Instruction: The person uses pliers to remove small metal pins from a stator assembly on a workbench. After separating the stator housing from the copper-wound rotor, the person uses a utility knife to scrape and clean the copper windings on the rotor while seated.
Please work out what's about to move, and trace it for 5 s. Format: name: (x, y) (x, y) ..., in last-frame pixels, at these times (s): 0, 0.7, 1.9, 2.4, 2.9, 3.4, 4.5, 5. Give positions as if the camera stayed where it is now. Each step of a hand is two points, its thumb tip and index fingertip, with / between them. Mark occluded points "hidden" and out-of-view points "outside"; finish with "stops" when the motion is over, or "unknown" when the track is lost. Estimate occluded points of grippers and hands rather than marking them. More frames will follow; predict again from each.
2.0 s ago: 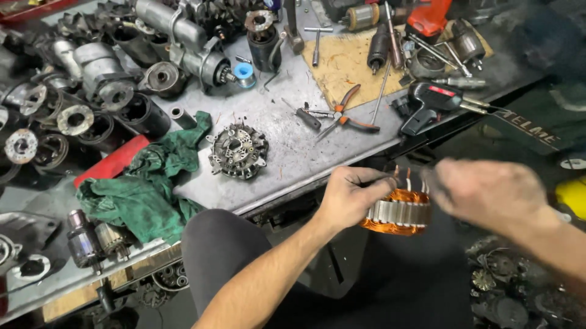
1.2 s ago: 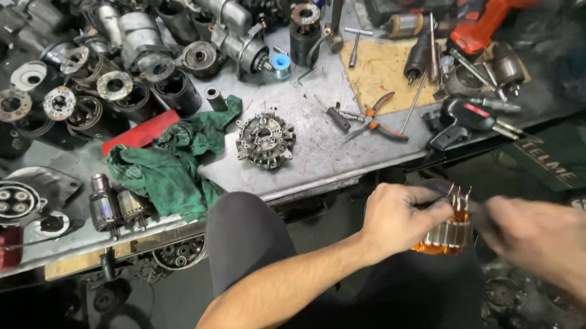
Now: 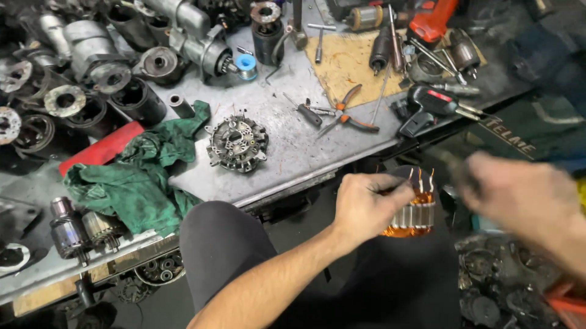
copper-wound stator ring: (408, 214) (408, 204) (450, 249) (436, 231) (435, 232) (425, 226) (435, 223) (436, 224)
yellow utility knife: (461, 170) (474, 179) (509, 293) (493, 247) (482, 212) (491, 197) (471, 180) (471, 200)
left hand: (408, 189)/(404, 188) (409, 187)/(405, 188) (440, 192)/(443, 193) (417, 180)/(425, 188) (438, 185)/(441, 188) (424, 186)/(424, 185) (445, 192)/(444, 185) (440, 192)/(445, 184)
right hand: (460, 164)/(496, 181) (488, 193)/(493, 195) (456, 278)/(515, 271) (424, 267)/(477, 255) (471, 232)/(465, 214) (456, 212)/(467, 195) (472, 183)/(469, 181) (480, 196)/(505, 213)

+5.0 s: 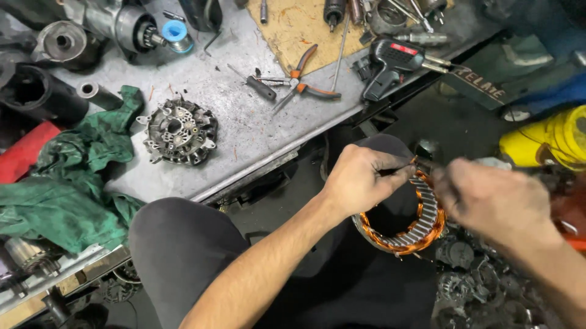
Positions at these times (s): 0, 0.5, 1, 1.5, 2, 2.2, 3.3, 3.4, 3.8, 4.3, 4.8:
copper-wound stator ring: (399, 212) (400, 213) (403, 214) (404, 213) (409, 219) (406, 218) (409, 218) (409, 218) (406, 220) (403, 214) (403, 215)
yellow utility knife: (438, 174) (430, 171) (446, 163) (430, 175) (434, 157) (424, 164) (433, 178) (451, 150) (450, 154) (450, 162) (436, 177)
right hand: (447, 168)/(474, 184) (441, 172)/(473, 180) (454, 172)/(474, 174) (436, 178)/(463, 181) (462, 177)/(433, 137) (439, 179)/(419, 147) (437, 175)/(466, 182) (460, 156)/(488, 164) (455, 156)/(485, 171) (456, 167)/(490, 180) (436, 186)/(466, 189)

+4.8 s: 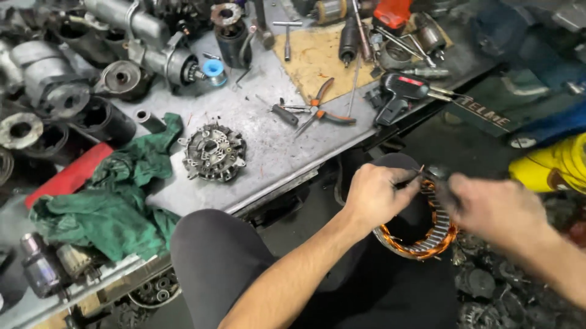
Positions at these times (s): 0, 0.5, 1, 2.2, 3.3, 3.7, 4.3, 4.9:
copper-wound stator ring: (416, 218) (417, 218) (417, 223) (408, 218) (399, 223) stops
yellow utility knife: (443, 186) (457, 165) (440, 163) (440, 166) (417, 174) (429, 149) (413, 184) (434, 166)
left hand: (414, 182)/(416, 173) (413, 182)/(414, 173) (411, 185)/(412, 177) (403, 184)/(403, 176) (396, 195)/(402, 185) stops
right hand: (444, 194)/(472, 196) (456, 167)/(489, 177) (449, 172)/(463, 175) (448, 176)/(453, 168) (420, 166)/(443, 163) (431, 142)/(458, 145) (419, 176)/(440, 177) (431, 160)/(460, 165)

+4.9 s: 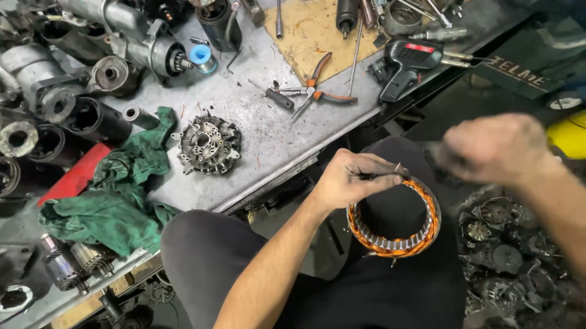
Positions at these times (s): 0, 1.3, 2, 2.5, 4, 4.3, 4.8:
copper-wound stator ring: (394, 215) (395, 215) (400, 215) (399, 216) (407, 223) stops
yellow utility knife: (440, 151) (421, 172) (428, 175) (430, 171) (452, 176) (436, 181) (451, 159)
left hand: (395, 184)/(398, 174) (399, 181)/(406, 172) (403, 180)/(408, 170) (400, 180)/(401, 172) (407, 184)/(412, 173) stops
right hand: (436, 144)/(468, 149) (429, 174)/(454, 176) (431, 182)/(463, 180) (430, 176)/(459, 177) (448, 176)/(484, 192) (436, 187)/(467, 192) (444, 160)/(481, 174)

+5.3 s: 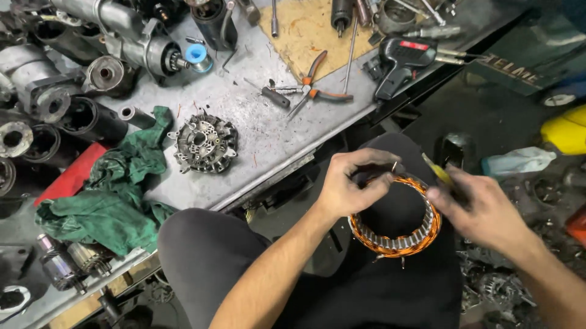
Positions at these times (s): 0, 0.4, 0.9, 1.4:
yellow utility knife: (443, 177) (432, 186) (434, 187) (438, 187)
left hand: (385, 179)/(395, 161) (380, 184)/(394, 168) (382, 183)/(394, 165) (355, 200)/(361, 178)
right hand: (433, 195)/(442, 182) (422, 206)/(424, 201) (424, 202)/(429, 200) (414, 235)/(428, 202)

